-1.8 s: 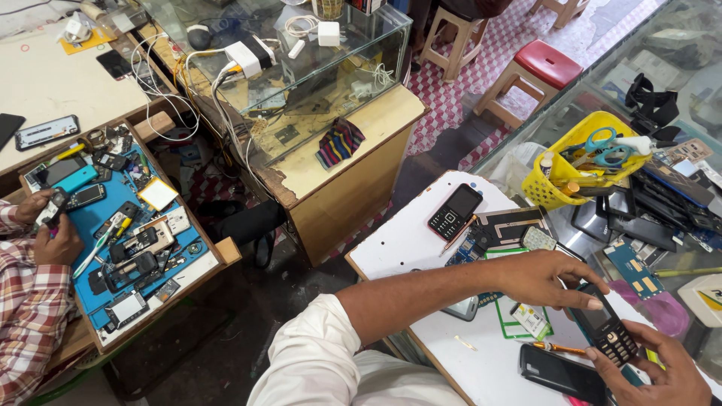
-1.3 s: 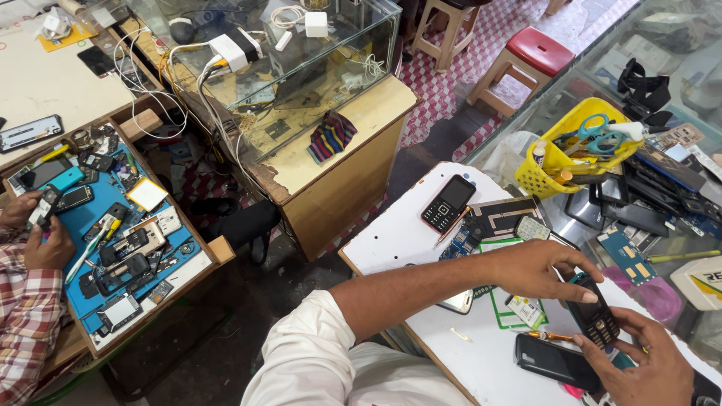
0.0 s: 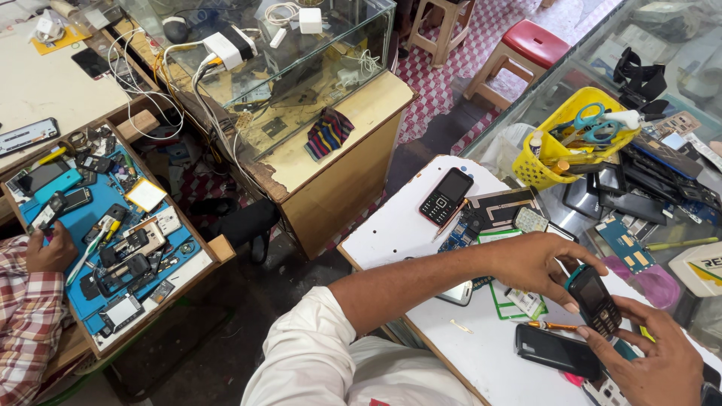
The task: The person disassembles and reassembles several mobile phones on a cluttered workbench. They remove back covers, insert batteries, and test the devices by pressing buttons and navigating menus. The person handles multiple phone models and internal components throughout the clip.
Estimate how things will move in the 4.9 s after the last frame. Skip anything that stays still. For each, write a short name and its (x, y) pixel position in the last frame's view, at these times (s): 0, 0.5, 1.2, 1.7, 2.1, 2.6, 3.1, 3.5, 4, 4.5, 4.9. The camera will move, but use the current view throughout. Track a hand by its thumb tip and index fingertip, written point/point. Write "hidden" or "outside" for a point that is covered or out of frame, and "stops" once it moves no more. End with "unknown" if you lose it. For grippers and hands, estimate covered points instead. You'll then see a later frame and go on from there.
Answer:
blue phone body with screen: (587, 298) (582, 298) (585, 290) (589, 289) (593, 295) (587, 295) (616, 299) (603, 295) (599, 245) (573, 198) (556, 193)
black phone front cover with gold keypad: (594, 302) (590, 301) (586, 297) (616, 295) (587, 297) (582, 298) (596, 308) (599, 296) (631, 296) (583, 294) (575, 291)
left hand: (569, 313)/(605, 274) (579, 307)/(599, 275) (562, 302)/(601, 267) (567, 298)/(602, 263) (567, 301)/(606, 267) (571, 288)/(591, 271) (579, 288)/(608, 270) (578, 305)/(608, 261) (577, 257)/(600, 212) (569, 195)/(571, 172) (548, 179)/(553, 158)
right hand: (586, 332)/(615, 301) (582, 329)/(612, 299) (589, 334)/(617, 300) (610, 329)/(646, 300) (589, 332)/(629, 300) (582, 326)/(625, 300) (609, 327)/(650, 302) (601, 332)/(642, 298) (628, 327)/(662, 309) (585, 327)/(621, 310) (567, 308)/(609, 279)

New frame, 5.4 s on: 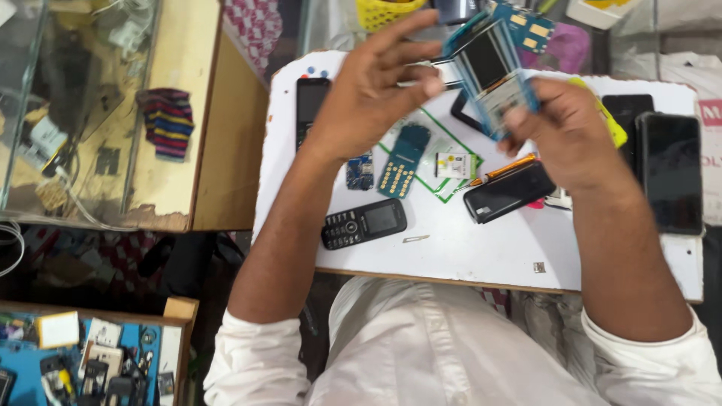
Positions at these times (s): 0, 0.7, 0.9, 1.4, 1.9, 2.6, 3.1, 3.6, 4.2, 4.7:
blue phone body with screen: (492, 77) (501, 69) (504, 66) (513, 59) (463, 23) outside (468, 44) (505, 72) (515, 73) (508, 70)
yellow phone casing: (604, 116) (604, 116) (604, 116) (604, 116) (604, 116) (611, 99) (609, 96) stops
left hand: (439, 93)/(432, 15) (438, 69)/(434, 34) (468, 91)/(468, 56) (509, 122)/(505, 105) (455, 70)/(459, 70) (399, 32)/(400, 12) (442, 69)/(460, 67) (481, 101)/(494, 97) (489, 113)/(496, 112) (493, 109)/(497, 110)
right hand: (512, 114)/(503, 115) outside (686, 45)/(681, 61) (524, 111)/(542, 69) (543, 103)/(565, 78) (598, 132)/(630, 87) (594, 118)/(628, 73) (524, 125)/(545, 93) (496, 130)/(501, 121) (500, 127)/(510, 120)

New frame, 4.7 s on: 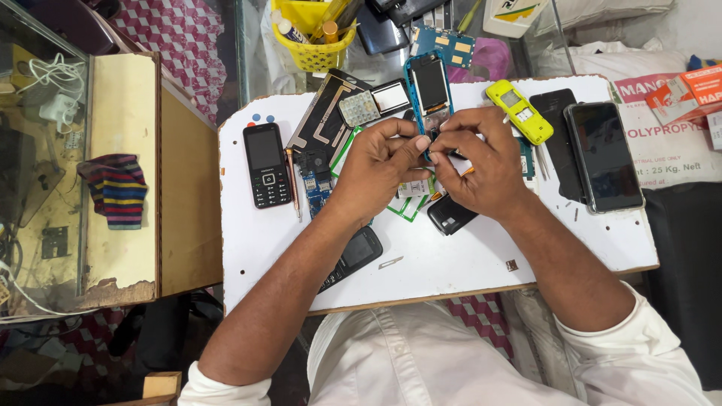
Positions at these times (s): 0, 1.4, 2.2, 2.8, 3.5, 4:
blue phone body with screen: (431, 101) (404, 120) (411, 129) (434, 120) (437, 118) (440, 117)
left hand: (425, 137)/(429, 137) (434, 142)/(428, 124) (437, 148)/(431, 133) (446, 154)/(434, 136) (446, 148)/(438, 132) (453, 151)/(443, 135)
right hand: (435, 152)/(441, 145) (442, 141)/(459, 128) (448, 133)/(461, 128) (478, 138)/(477, 135) (472, 136)/(476, 131) (473, 132)/(474, 129)

